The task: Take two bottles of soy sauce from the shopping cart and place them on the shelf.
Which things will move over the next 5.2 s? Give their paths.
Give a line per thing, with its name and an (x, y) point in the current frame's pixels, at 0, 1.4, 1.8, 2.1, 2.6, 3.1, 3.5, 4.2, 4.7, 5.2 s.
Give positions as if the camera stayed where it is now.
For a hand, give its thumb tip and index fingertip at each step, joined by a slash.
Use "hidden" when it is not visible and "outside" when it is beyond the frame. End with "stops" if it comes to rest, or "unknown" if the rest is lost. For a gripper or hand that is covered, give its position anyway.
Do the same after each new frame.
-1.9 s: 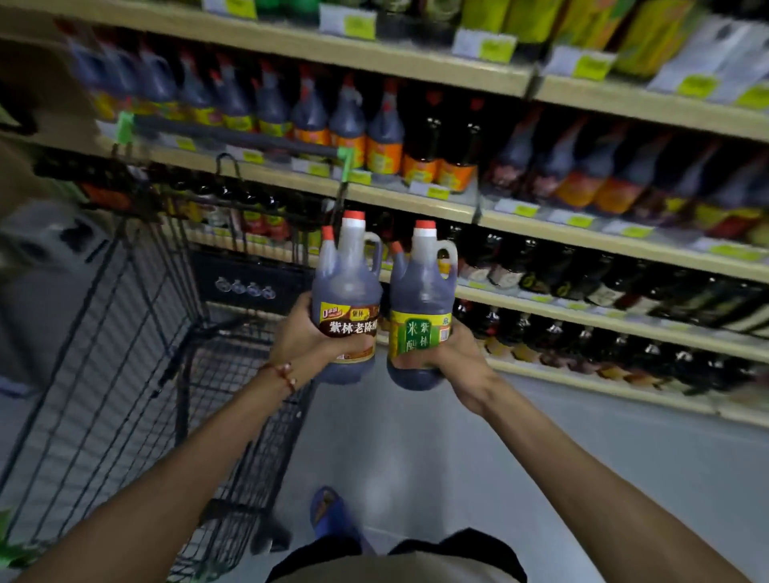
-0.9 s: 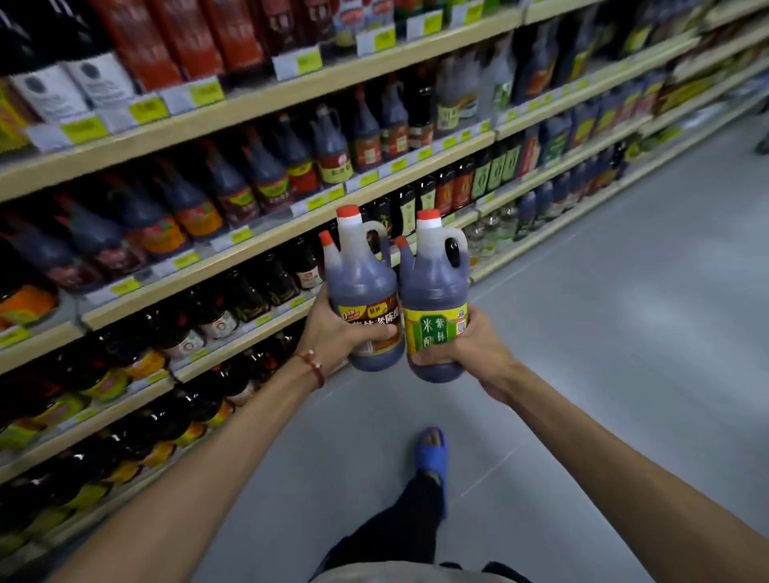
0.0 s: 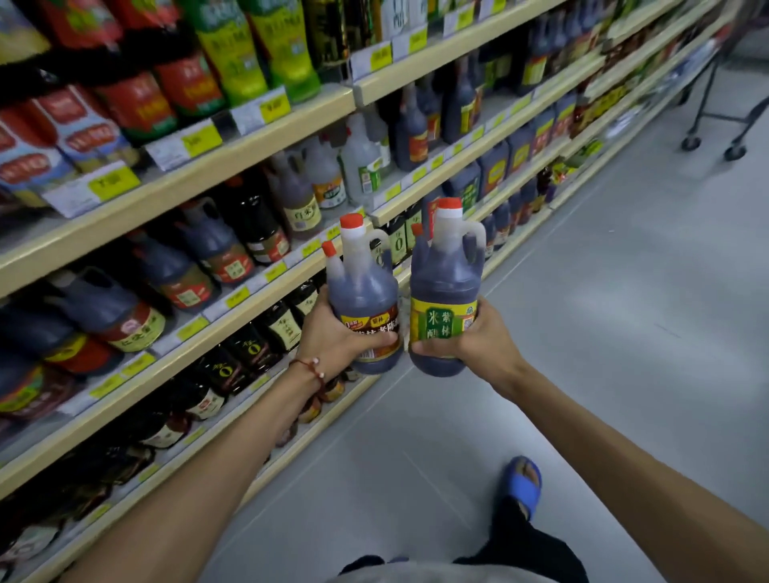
dark jug with brown label: (364, 301) (508, 101) (551, 84) (558, 85) (557, 78) (568, 61) (551, 59) (530, 59) (524, 68) (511, 70)
dark jug with green and yellow label: (445, 295) (551, 101) (580, 85) (581, 81) (573, 82) (575, 66) (566, 64) (554, 65) (557, 64) (552, 74)
left hand: (396, 336)/(355, 291) (524, 117)/(495, 113) (567, 101)/(531, 99) (575, 99)/(532, 100) (570, 91)/(531, 95) (572, 78)/(544, 68) (554, 78)/(529, 62) (534, 77)/(510, 59) (529, 86)/(504, 69) (521, 83)/(488, 80)
right hand: (418, 351)/(438, 306) (538, 127)/(541, 112) (583, 109)/(571, 95) (587, 104)/(573, 93) (579, 101)/(567, 92) (587, 87)/(571, 77) (571, 89)/(563, 70) (555, 90)/(550, 67) (558, 90)/(556, 61) (554, 98)/(549, 72)

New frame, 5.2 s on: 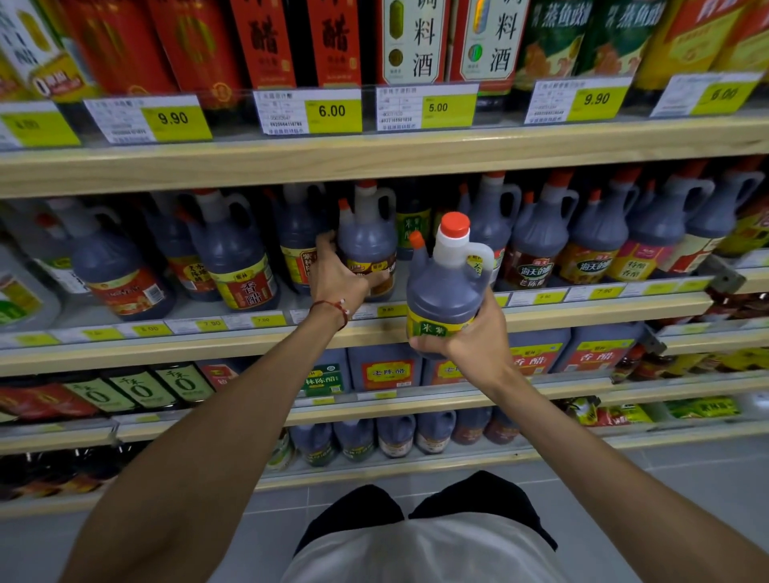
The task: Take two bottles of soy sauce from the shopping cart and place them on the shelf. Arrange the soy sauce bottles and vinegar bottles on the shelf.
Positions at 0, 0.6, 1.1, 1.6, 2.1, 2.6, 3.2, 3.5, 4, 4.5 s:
dark jug with green and yellow label: (445, 291) (453, 275) (429, 253) (424, 251) (422, 238) stops
left hand: (393, 273)/(343, 238) (410, 311)/(409, 271) (422, 283)/(408, 247) (426, 273)/(404, 256) (404, 267)/(400, 251) (406, 274)/(394, 252) (412, 276)/(393, 254) (406, 274)/(394, 250) (408, 271)/(400, 247) (412, 271)/(400, 250)
right hand: (412, 342)/(453, 283) (421, 335)/(455, 274) (435, 285)/(455, 230) (423, 289)/(444, 254) (431, 290)/(447, 263) (431, 295)/(441, 263) (431, 301)/(442, 265) (422, 285)/(435, 256) (421, 282)/(437, 256) (420, 286)/(432, 250)

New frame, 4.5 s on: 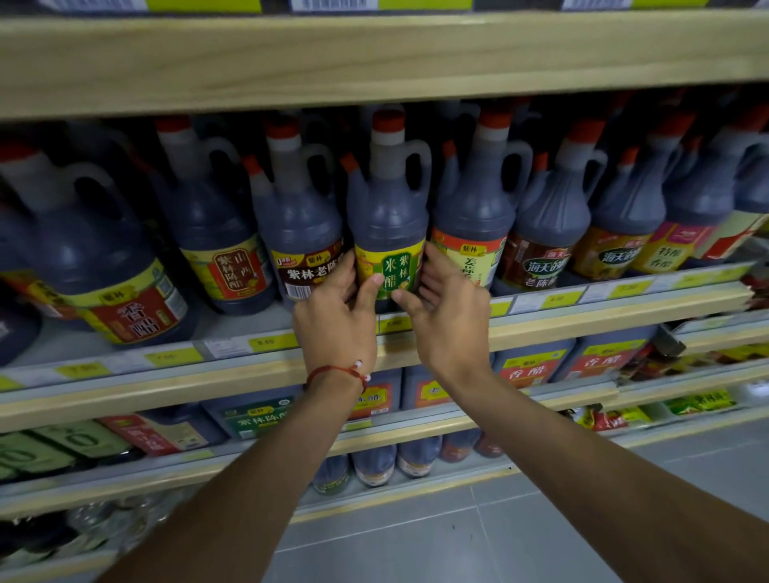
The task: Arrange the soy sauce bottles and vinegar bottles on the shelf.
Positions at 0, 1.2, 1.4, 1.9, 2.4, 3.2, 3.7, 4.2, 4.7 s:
dark jug with brown label: (299, 226) (292, 228) (293, 230) (298, 233) (292, 240) stops
dark jug with red panel on yellow label: (219, 231) (219, 231) (219, 231) (219, 231) (219, 231) (202, 228) (211, 233) (194, 242) (205, 245)
left hand: (381, 274)/(364, 244) (268, 252)/(256, 231) (247, 207)/(223, 180) (262, 187)/(268, 187) (255, 195)/(268, 184) (164, 215)/(157, 169) (155, 231)/(149, 259) (131, 183)/(136, 211) (147, 183)/(172, 197)
right hand: (394, 294)/(408, 243) (314, 305)/(330, 239) (300, 294)/(333, 233) (269, 275)/(335, 245) (268, 289)/(326, 257) (194, 301)/(245, 249) (197, 301)/(246, 251) (174, 296)/(238, 267) (182, 295)/(253, 264)

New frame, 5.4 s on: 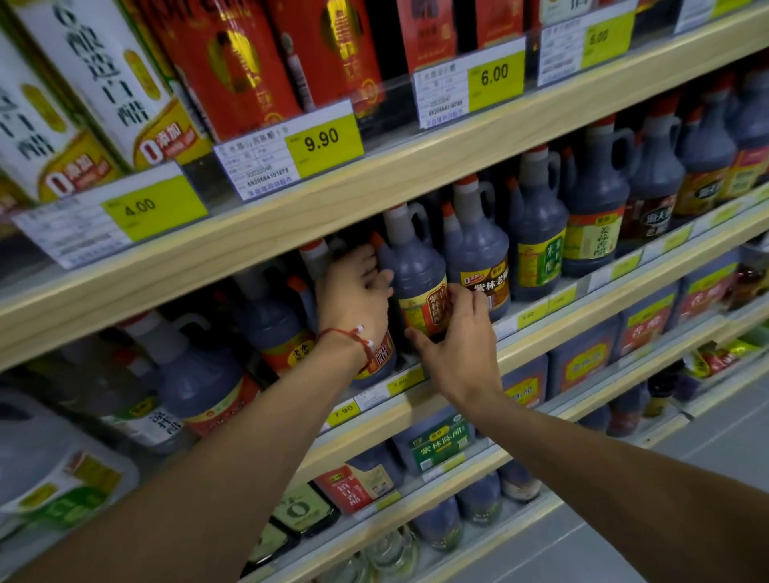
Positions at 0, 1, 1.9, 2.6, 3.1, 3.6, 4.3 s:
dark jug with yellow-topped red label: (367, 346) (349, 310) stops
dark jug with yellow circle on red label: (275, 327) (275, 327) (275, 328) (279, 328) (270, 343) (269, 344) (274, 340)
left hand: (381, 276)/(368, 249) (318, 290)/(313, 288) (249, 330)/(222, 292) unknown
right hand: (408, 329)/(447, 286) (353, 363)/(381, 319) (303, 387)/(311, 338) (273, 377)/(305, 339) (263, 398)/(309, 355) (263, 398)/(310, 358) (295, 392)/(314, 357)

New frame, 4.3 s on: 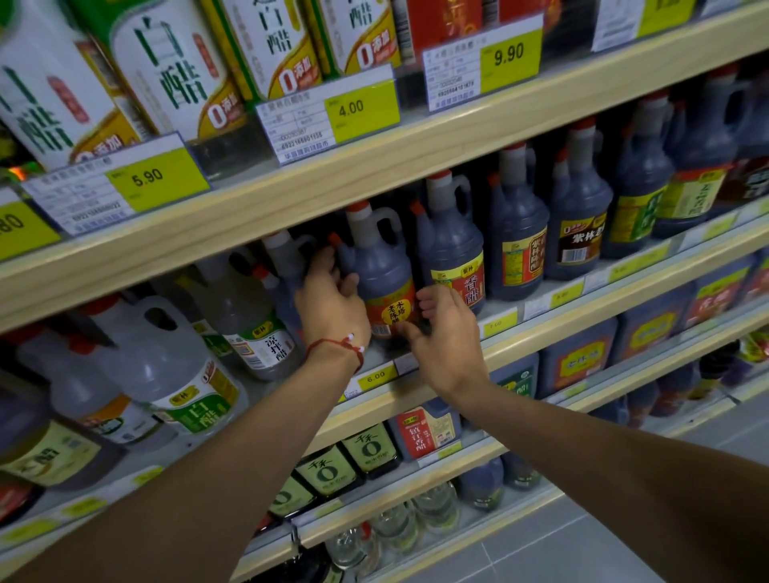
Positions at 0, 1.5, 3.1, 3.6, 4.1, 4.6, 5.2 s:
dark jug with yellow circle on red label: (382, 276) (366, 269) (395, 273) stops
dark jug with orange-red label: (288, 295) (288, 295) (288, 295) (312, 305) (316, 300) (328, 299) (320, 307)
left hand: (344, 281)/(333, 248) (423, 249)/(421, 228) (357, 251)/(360, 261) (285, 305)/(273, 279) (281, 287)/(283, 282) (293, 285)/(293, 270) (176, 329)/(162, 285)
right hand: (400, 325)/(417, 295) (443, 292)/(483, 266) (379, 320)/(424, 284) (339, 352)/(357, 314) (294, 342)/(342, 299) (301, 341)/(358, 305) (265, 388)/(280, 348)

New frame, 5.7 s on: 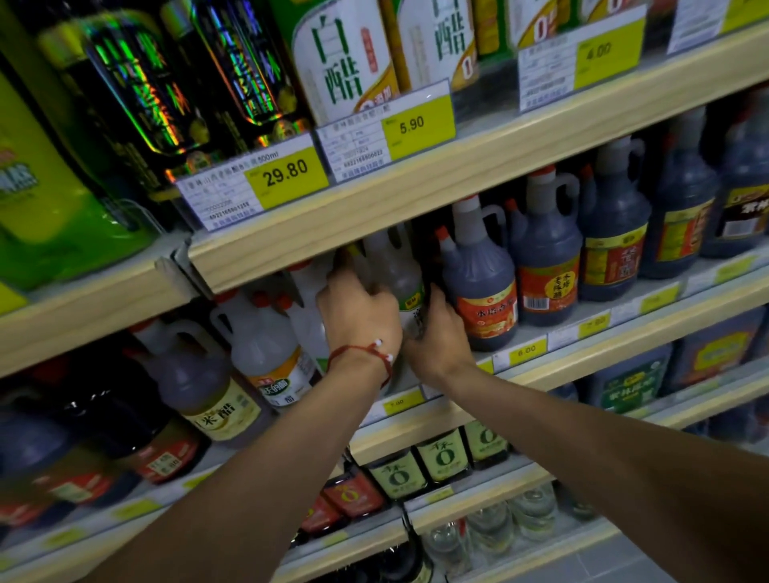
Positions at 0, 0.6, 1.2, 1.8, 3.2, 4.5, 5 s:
clear jug with white label and yellow spout: (396, 279) (397, 286) (410, 291) (412, 293) (413, 297) (407, 296) (407, 296)
clear jug with green label and red spout: (310, 315) (310, 315) (310, 315) (310, 315) (310, 315) (321, 328) (330, 327)
left hand: (372, 283)/(364, 268) (358, 287)/(354, 265) (382, 305)/(377, 313) (396, 276)/(373, 275) (371, 265)/(369, 267) (323, 309)/(304, 304) (303, 305)/(301, 307)
right hand: (386, 331)/(424, 284) (379, 325)/(426, 298) (401, 338)/(438, 314) (405, 340)/(436, 317) (406, 346)/(443, 317) (350, 386)/(367, 344) (342, 387)/(378, 340)

